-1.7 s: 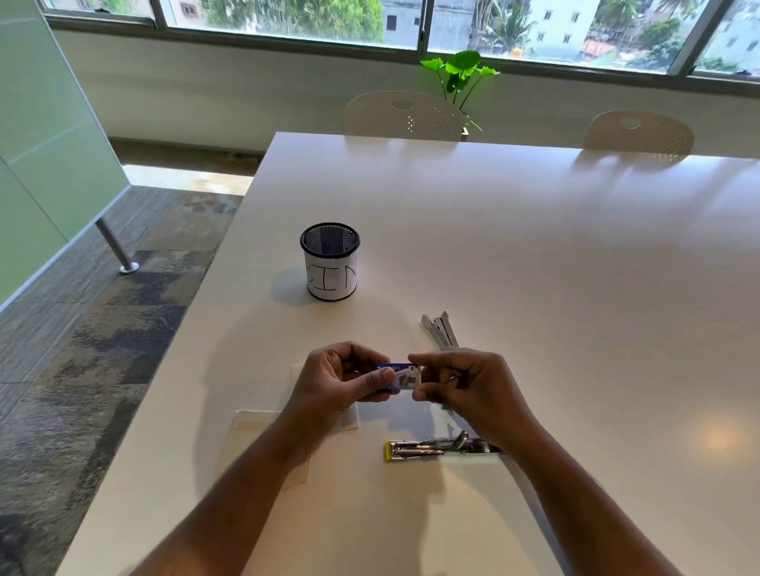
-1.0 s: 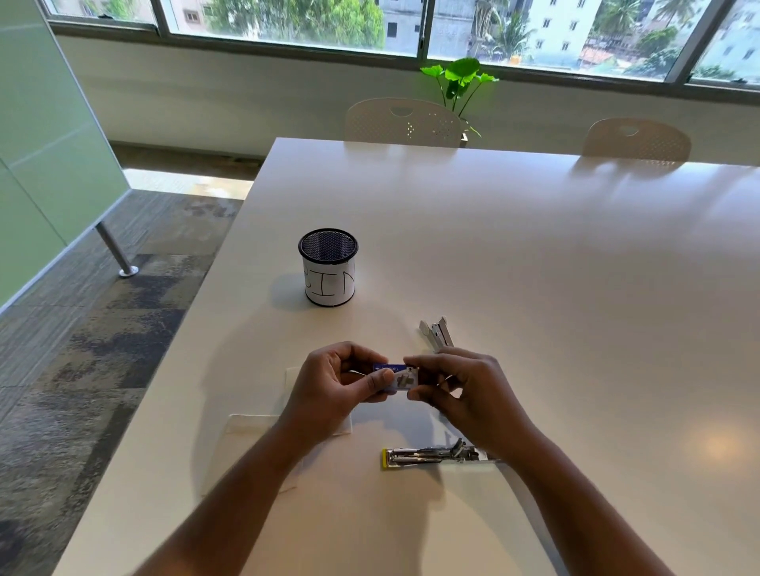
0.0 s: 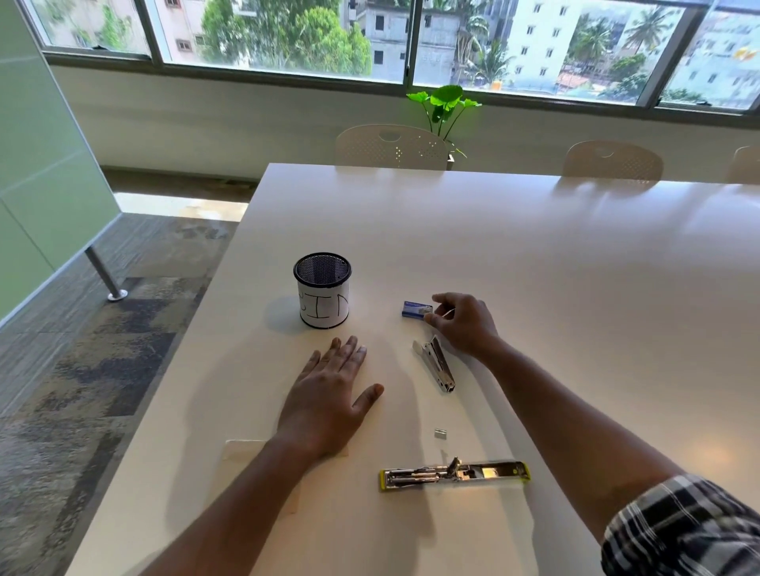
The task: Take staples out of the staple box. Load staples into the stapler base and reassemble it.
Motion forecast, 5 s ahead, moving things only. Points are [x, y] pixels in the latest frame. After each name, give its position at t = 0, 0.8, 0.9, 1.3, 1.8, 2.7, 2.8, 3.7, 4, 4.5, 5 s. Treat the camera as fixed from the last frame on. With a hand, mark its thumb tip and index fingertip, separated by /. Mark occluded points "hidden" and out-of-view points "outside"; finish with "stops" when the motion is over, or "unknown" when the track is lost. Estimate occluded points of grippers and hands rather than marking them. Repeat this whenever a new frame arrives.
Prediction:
yellow-tipped metal stapler: [454, 474] [447, 474] [446, 474] [444, 474] [443, 473] [443, 471] [443, 471] [429, 475] stops
short strip of staples: [441, 433] [436, 444] [433, 446] [439, 439] [414, 468] [417, 472] [417, 472] hidden hidden hidden hidden
left hand: [377, 380]/[362, 336] [406, 466]/[403, 415] [407, 481]/[403, 435] [406, 482]/[393, 469] [405, 481]/[393, 470] [405, 481]/[394, 468] [406, 481]/[393, 467] [406, 492]/[393, 468] [401, 487]/[391, 467] [403, 487]/[394, 467] [404, 495]/[390, 472]
right hand: [426, 315]/[434, 297] [438, 444]/[434, 422] [438, 443]/[435, 428] [447, 440]/[452, 430] [426, 463]/[423, 454] [424, 474]/[417, 437] [421, 478]/[417, 440] [393, 493]/[400, 470] [384, 497]/[386, 467] [383, 495]/[386, 468] [437, 442]/[424, 442]

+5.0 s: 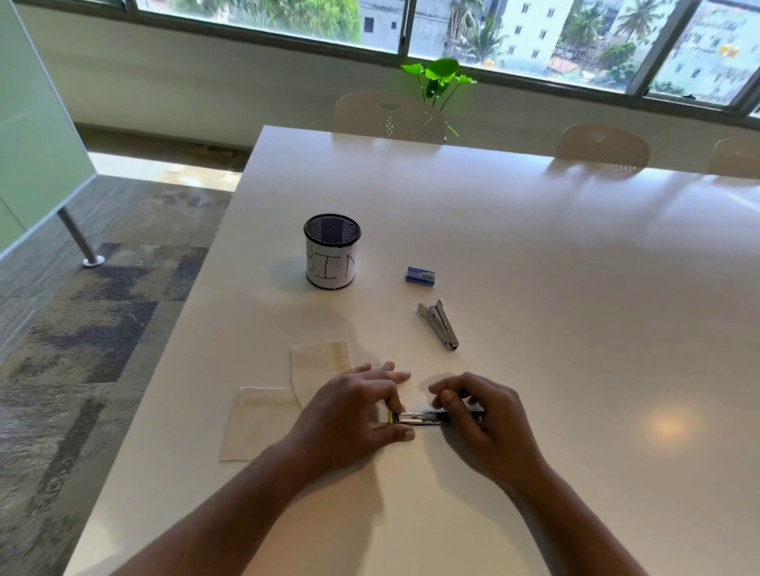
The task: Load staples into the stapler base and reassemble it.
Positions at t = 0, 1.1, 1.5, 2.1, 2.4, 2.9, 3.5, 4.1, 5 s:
yellow-tipped metal stapler: [439, 418] [447, 417] [444, 417] [454, 417] [459, 416] [431, 419] [434, 417] [437, 421] [459, 417]
left hand: [414, 437]/[400, 417] [416, 435]/[400, 419] [416, 436]/[400, 419] [404, 432]/[397, 417] [398, 431]/[400, 417] [400, 432]/[404, 412] [405, 432]/[412, 399] [423, 433]/[416, 405] [422, 429]/[417, 388]
right hand: [446, 390]/[434, 390] [412, 419]/[414, 405] [416, 425]/[414, 402] [483, 434]/[476, 394] [497, 428]/[498, 410] [426, 430]/[425, 404] [414, 434]/[414, 400] [411, 429]/[421, 410] [441, 433]/[440, 397]

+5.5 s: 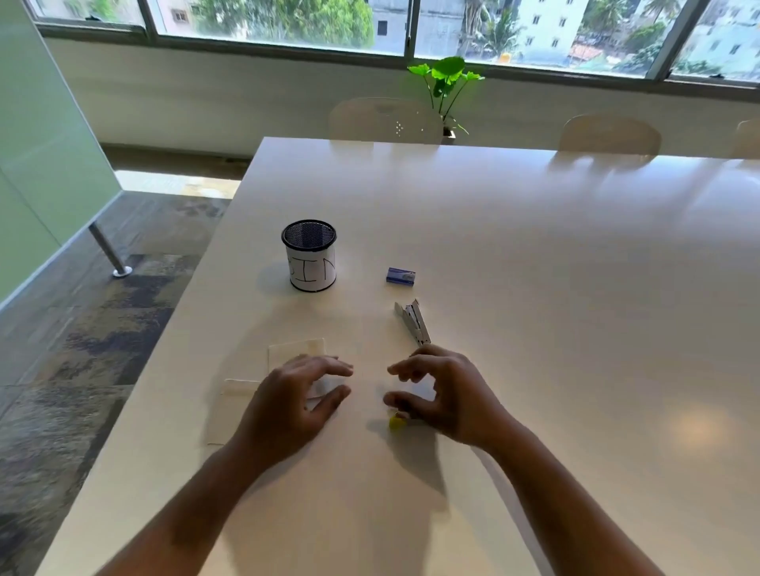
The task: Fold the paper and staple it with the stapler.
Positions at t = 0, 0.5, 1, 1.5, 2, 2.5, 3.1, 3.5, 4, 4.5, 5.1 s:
beige paper note: [297, 355] [297, 355] [309, 372] [335, 340] [338, 353] [339, 364] [338, 363] [338, 364] [340, 363] [348, 375] [339, 373]
left hand: [347, 390]/[351, 371] [289, 366]/[273, 333] [302, 366]/[286, 349] [312, 343]/[296, 312] [310, 351]/[311, 340] [299, 343]/[318, 329] [309, 353]/[316, 352] [310, 350]/[318, 355] [314, 357]/[317, 355] [326, 367]/[328, 365] [320, 357]/[320, 359]
right hand: [388, 396]/[385, 369] [313, 371]/[322, 323] [319, 375]/[327, 347] [349, 347]/[362, 306] [365, 343]/[358, 331] [372, 355]/[355, 349] [366, 355]/[350, 346] [363, 361]/[350, 347] [365, 360]/[350, 349] [345, 354]/[341, 350] [341, 353]/[350, 353]

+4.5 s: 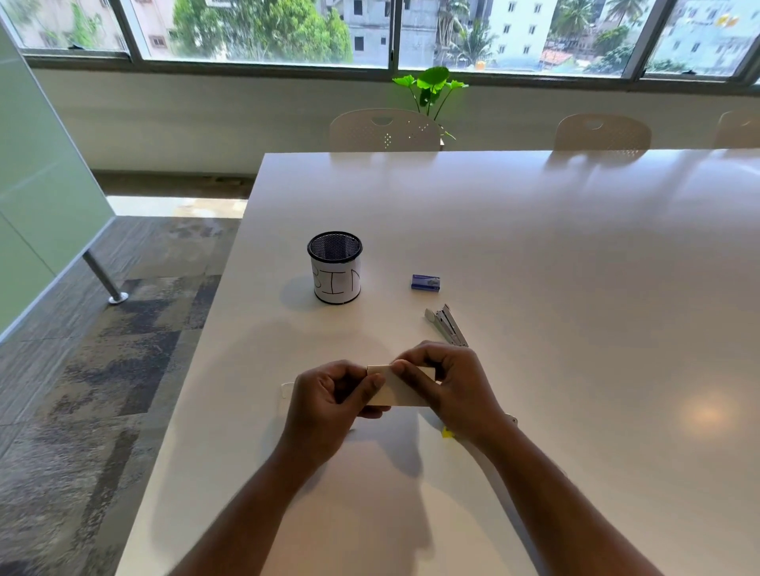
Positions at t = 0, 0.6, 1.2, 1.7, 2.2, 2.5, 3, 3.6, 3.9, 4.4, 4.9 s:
yellow-tipped metal stapler: [450, 432] [450, 432] [450, 432] [450, 432] [468, 406] [448, 397] [445, 408] [432, 411] [423, 410] [420, 407] [430, 412]
left hand: [377, 379]/[377, 377] [371, 369]/[371, 371] [371, 374]/[371, 369] [374, 378]/[365, 374] [379, 385]/[373, 383] [381, 386]/[375, 384] [386, 390]/[380, 384] [389, 396]/[383, 390] [395, 399]/[389, 393] [394, 394]/[390, 391] [391, 393]/[387, 390]
right hand: [395, 364]/[390, 360] [395, 364]/[399, 363] [407, 366]/[414, 372] [427, 362]/[428, 359] [438, 426]/[447, 397] [426, 403]/[428, 380] [419, 412]/[420, 386] [399, 419]/[406, 399] [394, 417]/[400, 399] [391, 409]/[403, 403] [403, 417]/[405, 397]

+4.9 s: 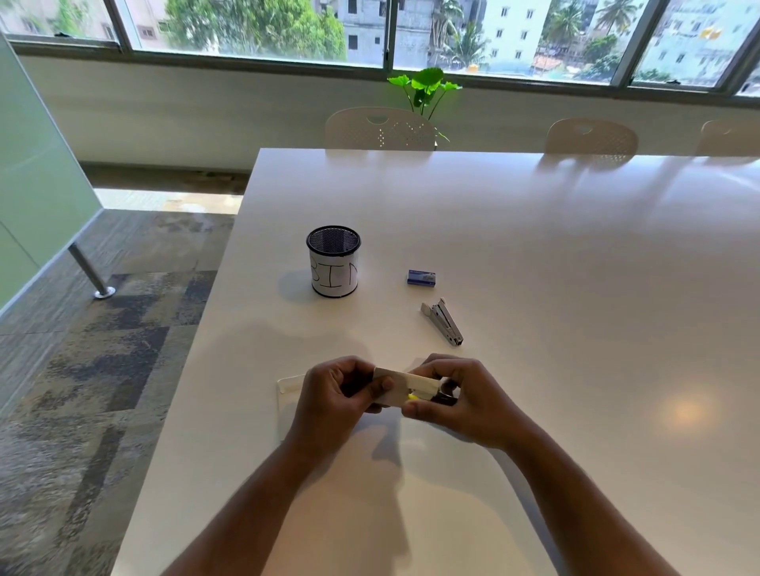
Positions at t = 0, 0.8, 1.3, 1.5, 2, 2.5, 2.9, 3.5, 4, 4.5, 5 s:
yellow-tipped metal stapler: [433, 392] [469, 350] [491, 309] [488, 302] [486, 312] stops
beige paper note: [403, 387] [389, 378] [383, 370] [383, 368] [383, 369] [388, 369] [390, 372] [390, 365] [394, 368] [390, 366] [398, 359]
left hand: [390, 382]/[386, 379] [382, 377]/[369, 359] [374, 368]/[364, 352] [371, 367]/[362, 352] [369, 365]/[364, 352] [372, 364]/[377, 357] [367, 362]/[371, 336] [375, 366]/[368, 342] [379, 369]/[374, 346] [370, 363]/[368, 345] [370, 352]/[364, 347]
right hand: [402, 404]/[403, 387] [447, 354]/[450, 342] [468, 308]/[489, 321] [465, 299]/[486, 313] [481, 289]/[501, 295] [400, 350]/[392, 347] [401, 365]/[390, 350] [403, 366]/[399, 339] [402, 367]/[396, 347] [408, 363]/[397, 344] [397, 371]/[401, 353]

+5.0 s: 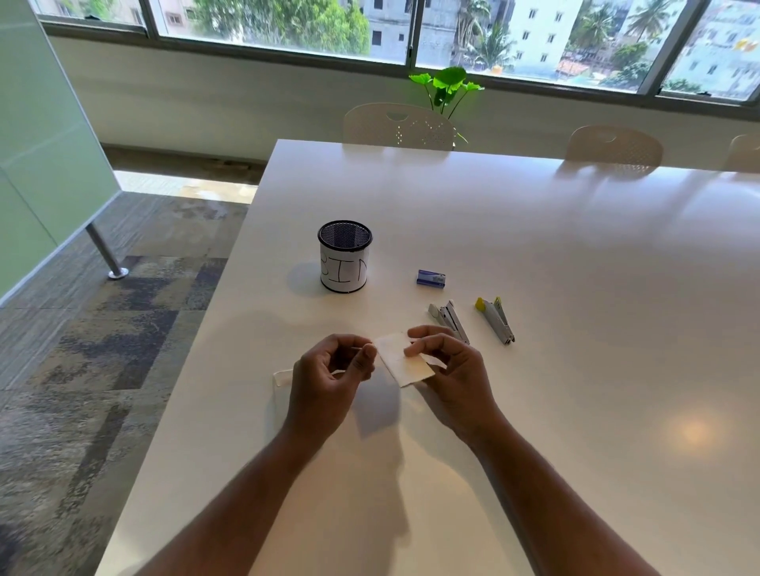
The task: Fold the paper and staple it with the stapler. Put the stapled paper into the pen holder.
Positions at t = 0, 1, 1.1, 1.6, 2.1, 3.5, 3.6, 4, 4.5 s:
beige paper note: [403, 359] [387, 356] [384, 352] [399, 315] [366, 220] [341, 236] stops
left hand: [375, 350]/[368, 344] [371, 358]/[362, 319] [370, 360]/[363, 324] [346, 334]/[353, 328] [351, 328]/[338, 296] [350, 327]/[337, 296] [349, 328]/[337, 298] [347, 317]/[340, 305] [402, 341]/[397, 321]
right hand: [400, 371]/[406, 353] [393, 373]/[406, 344] [391, 379]/[400, 351] [420, 325]/[422, 318] [395, 221]/[394, 213] [424, 267]/[417, 261] [441, 284]/[437, 281] [442, 333]/[466, 319] [453, 336]/[460, 329]

